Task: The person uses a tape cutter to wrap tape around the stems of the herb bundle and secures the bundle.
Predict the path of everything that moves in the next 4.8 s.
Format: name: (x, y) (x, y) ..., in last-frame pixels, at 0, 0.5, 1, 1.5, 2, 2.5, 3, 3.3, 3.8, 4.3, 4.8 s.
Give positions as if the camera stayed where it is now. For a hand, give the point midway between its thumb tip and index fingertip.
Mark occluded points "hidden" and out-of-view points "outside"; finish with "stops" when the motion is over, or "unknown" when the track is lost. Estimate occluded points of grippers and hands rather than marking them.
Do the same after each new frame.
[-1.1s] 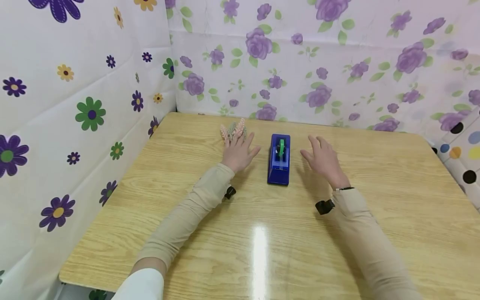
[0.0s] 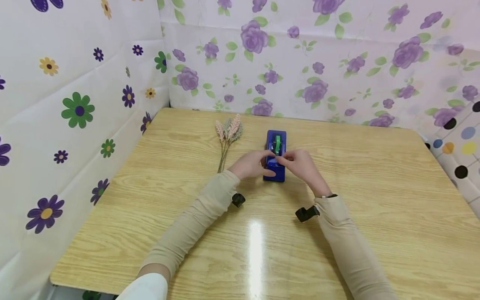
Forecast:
blue tape dispenser: (275, 155) (277, 151) (277, 146) (277, 143) (278, 139) stops
left hand: (273, 165) (274, 159) (275, 155) (275, 151) (276, 147) (270, 144) (230, 155) (217, 171) (223, 173) (223, 175) (238, 168)
right hand: (275, 161) (275, 154) (277, 151) (275, 167) (274, 178) (274, 178) (272, 176) (272, 175) (272, 175) stops

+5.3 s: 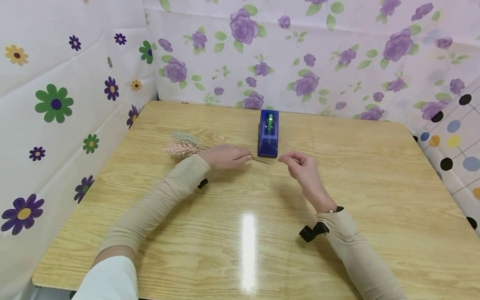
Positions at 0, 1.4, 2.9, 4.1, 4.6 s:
bundle of pink and green herb sprigs: (207, 151) (205, 160) (207, 163) (209, 166) (210, 166)
left hand: (247, 159) (250, 164) (251, 167) stops

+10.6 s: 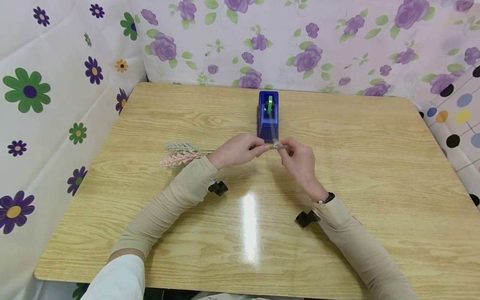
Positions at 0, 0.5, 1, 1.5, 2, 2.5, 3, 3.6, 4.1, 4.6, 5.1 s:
bundle of pink and green herb sprigs: (212, 152) (212, 147) (213, 146) (214, 146) (214, 141) (209, 148) (210, 153) (212, 142) (213, 143) (212, 146) (211, 146)

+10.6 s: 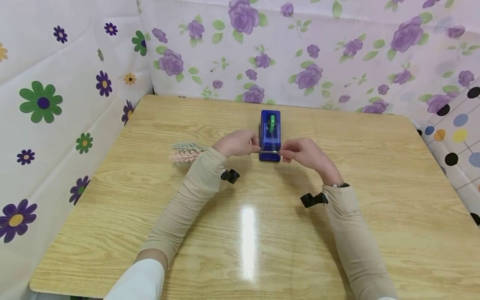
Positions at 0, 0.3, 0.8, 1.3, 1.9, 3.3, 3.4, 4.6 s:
bundle of pink and green herb sprigs: (214, 152) (215, 152) (218, 147) (219, 143) (218, 148) (219, 159) (218, 165) (212, 160)
left hand: (255, 151) (254, 153) (254, 153) (254, 150) (256, 150) (263, 156) (265, 158) (257, 156)

